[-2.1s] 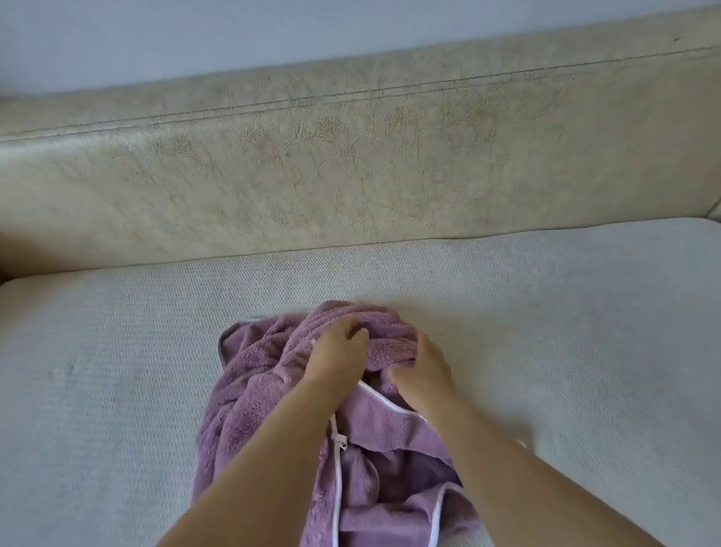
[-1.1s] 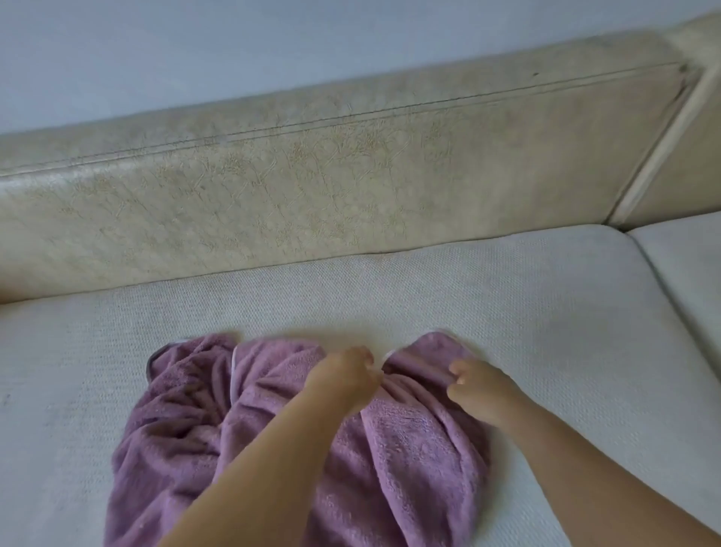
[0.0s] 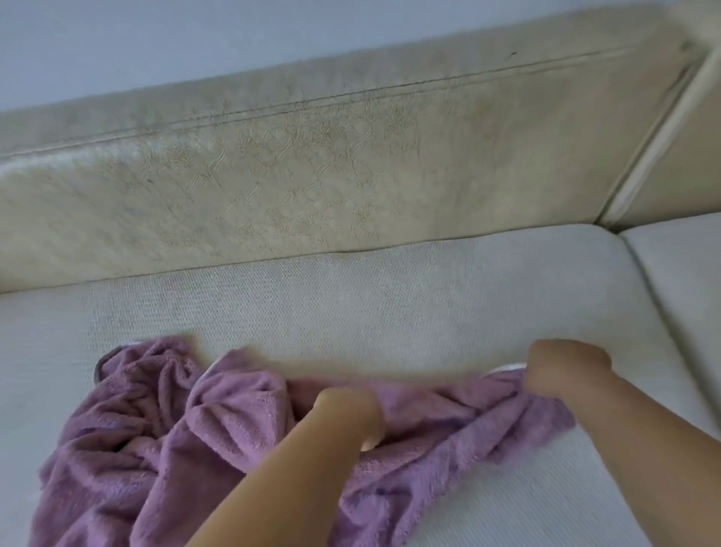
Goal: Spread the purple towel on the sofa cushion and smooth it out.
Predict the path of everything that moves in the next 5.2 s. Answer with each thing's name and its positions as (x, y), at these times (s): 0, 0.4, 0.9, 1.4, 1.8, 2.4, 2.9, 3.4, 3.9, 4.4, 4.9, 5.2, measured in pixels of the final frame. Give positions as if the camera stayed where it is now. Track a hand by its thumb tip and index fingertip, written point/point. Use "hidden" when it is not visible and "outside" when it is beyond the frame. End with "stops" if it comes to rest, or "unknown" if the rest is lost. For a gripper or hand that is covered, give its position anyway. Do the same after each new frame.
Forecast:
purple towel: (282, 445) (301, 435) (283, 443) (292, 460) (297, 457) (366, 419) (580, 386) (640, 335) (591, 328) (543, 328) (526, 314) (512, 307)
left hand: (366, 423)/(357, 420) (362, 387)/(379, 349) (376, 474)/(371, 441) (394, 387)/(382, 372) (377, 326)/(375, 337) (382, 222)/(384, 224) (577, 214)/(599, 209) (653, 190)/(668, 192) (566, 227)/(564, 229) (511, 291)/(499, 287) (458, 256)/(448, 251) (439, 235)/(441, 230)
right hand: (528, 367)/(532, 359) (450, 406)/(439, 366) (474, 470)/(475, 445) (407, 474)/(415, 472) (429, 440)/(446, 454) (455, 530)/(458, 508) (668, 382)/(709, 393) (720, 351)/outside (664, 280)/(654, 266) (580, 239)/(572, 232) (598, 224)/(603, 204) (590, 227)/(589, 228)

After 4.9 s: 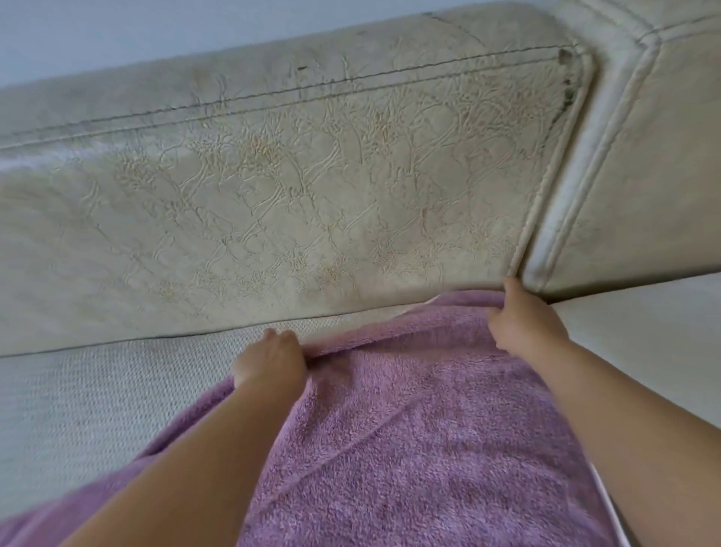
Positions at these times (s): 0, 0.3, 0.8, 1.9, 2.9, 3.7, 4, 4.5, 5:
purple towel: (383, 451) (367, 437) (325, 460) (326, 477) (351, 457) outside outside outside outside
left hand: (296, 355)/(287, 344) (263, 326)/(269, 317) (398, 404)/(384, 366) (275, 341)/(289, 342) (372, 358)/(353, 325) outside outside outside outside
right hand: (492, 307)/(502, 276) (487, 307)/(492, 305) (432, 374)/(447, 363) (476, 316)/(480, 293) (463, 340)/(488, 308) outside outside outside outside

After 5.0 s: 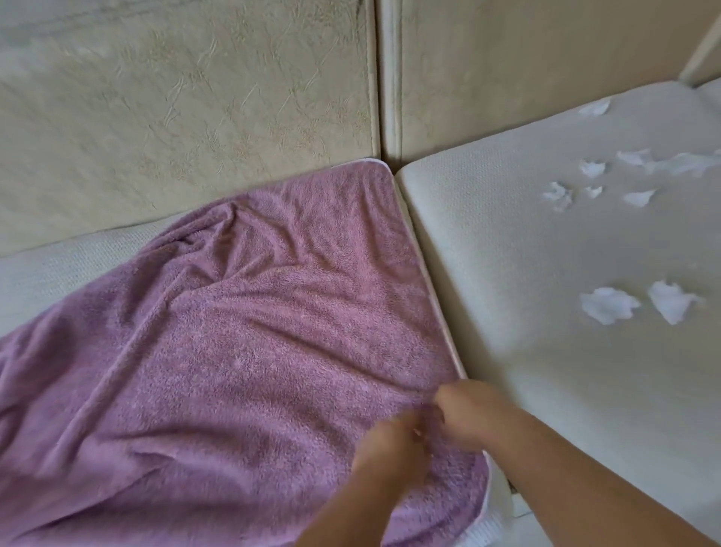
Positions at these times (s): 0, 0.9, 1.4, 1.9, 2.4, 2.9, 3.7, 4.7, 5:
purple towel: (208, 372) (198, 404) (169, 431) (191, 431) (228, 424) (221, 423) (64, 441) outside outside
left hand: (416, 432)/(426, 428) outside/(354, 509) outside/(310, 532) outside (437, 518)/(460, 463) (413, 516)/(434, 458) outside outside outside
right hand: (436, 419)/(439, 417) outside/(378, 542) (417, 509)/(413, 533) outside (478, 485)/(483, 453) (434, 498)/(422, 462) outside outside outside

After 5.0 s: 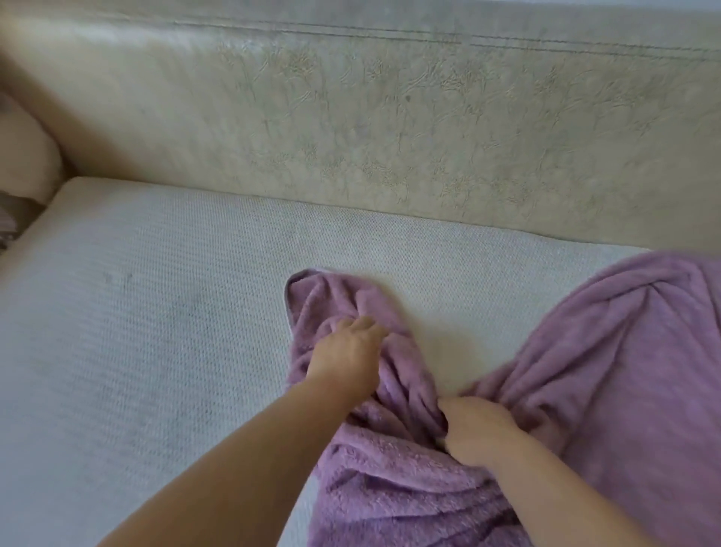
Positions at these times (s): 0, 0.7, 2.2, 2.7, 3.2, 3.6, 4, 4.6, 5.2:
purple towel: (518, 429) (507, 382) (417, 289) (433, 282) (422, 281) (414, 281) (388, 275) (354, 272) (343, 268)
left hand: (371, 348)/(389, 325) (341, 371)/(329, 352) (321, 239)/(316, 232) (320, 215)/(327, 203) (277, 225)/(268, 227) (297, 229)/(294, 231) (269, 223)/(287, 247) (162, 182)/(163, 183) (232, 200)/(240, 196)
right hand: (436, 428)/(434, 411) (405, 358)/(407, 362) (407, 234)/(406, 225) (384, 236)/(386, 214) (354, 228)/(357, 213) (286, 270)/(305, 263) (337, 231)/(334, 232) (361, 243)/(360, 245) (357, 247)/(359, 245)

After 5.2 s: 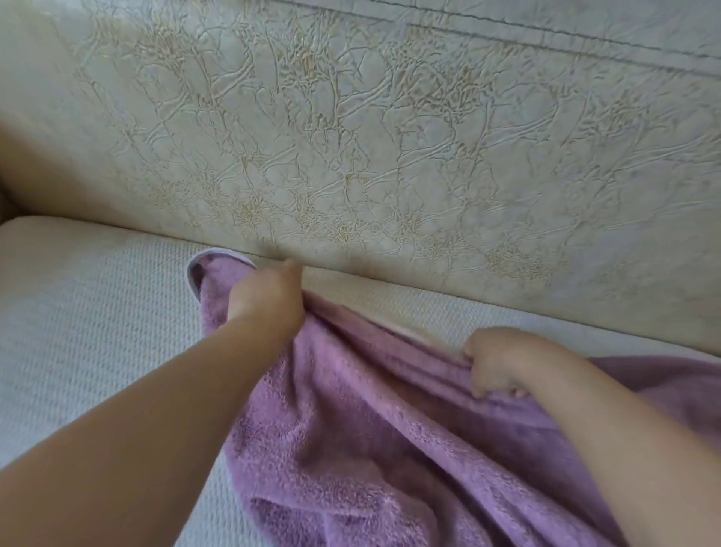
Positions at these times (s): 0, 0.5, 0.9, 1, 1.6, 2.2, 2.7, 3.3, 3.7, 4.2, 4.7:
purple towel: (473, 440) (483, 419) (546, 463) (579, 501) outside outside outside outside outside (259, 473) (233, 472)
left hand: (278, 291)/(288, 280) (314, 313)/(322, 281) (310, 347)/(313, 336) (303, 382)/(307, 363) outside outside outside outside outside (94, 502)/(86, 491) (35, 506)/(11, 536)
right hand: (480, 386)/(478, 376) (444, 362)/(434, 303) (421, 417)/(419, 373) (394, 500)/(395, 484) outside outside outside outside (97, 447)/(108, 409) (213, 330)/(238, 303) (224, 313)/(256, 287)

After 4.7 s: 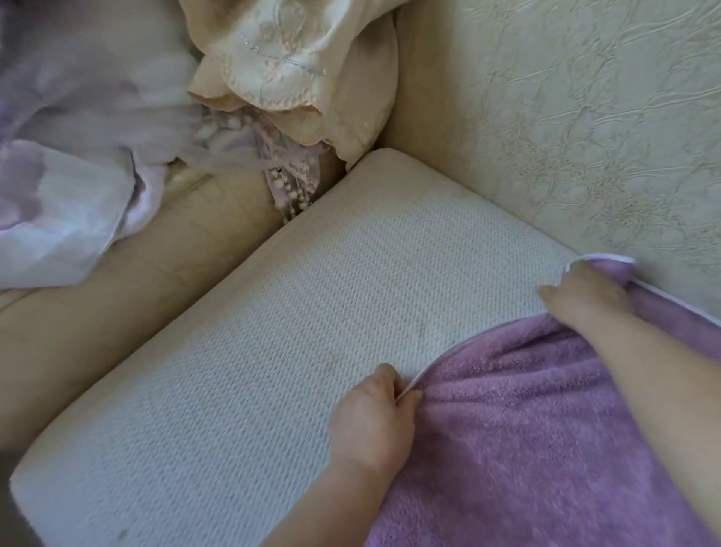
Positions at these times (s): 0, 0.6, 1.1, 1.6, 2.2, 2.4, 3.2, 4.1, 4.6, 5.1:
purple towel: (575, 445) (568, 416) (641, 521) outside outside outside outside outside outside outside
left hand: (418, 382)/(397, 394) (399, 371)/(392, 372) (357, 482)/(352, 466) (333, 544)/outside (291, 544)/(255, 540) outside outside outside outside outside
right hand: (545, 294)/(577, 283) (486, 278)/(506, 237) (426, 424)/(427, 389) outside outside outside outside outside outside unknown

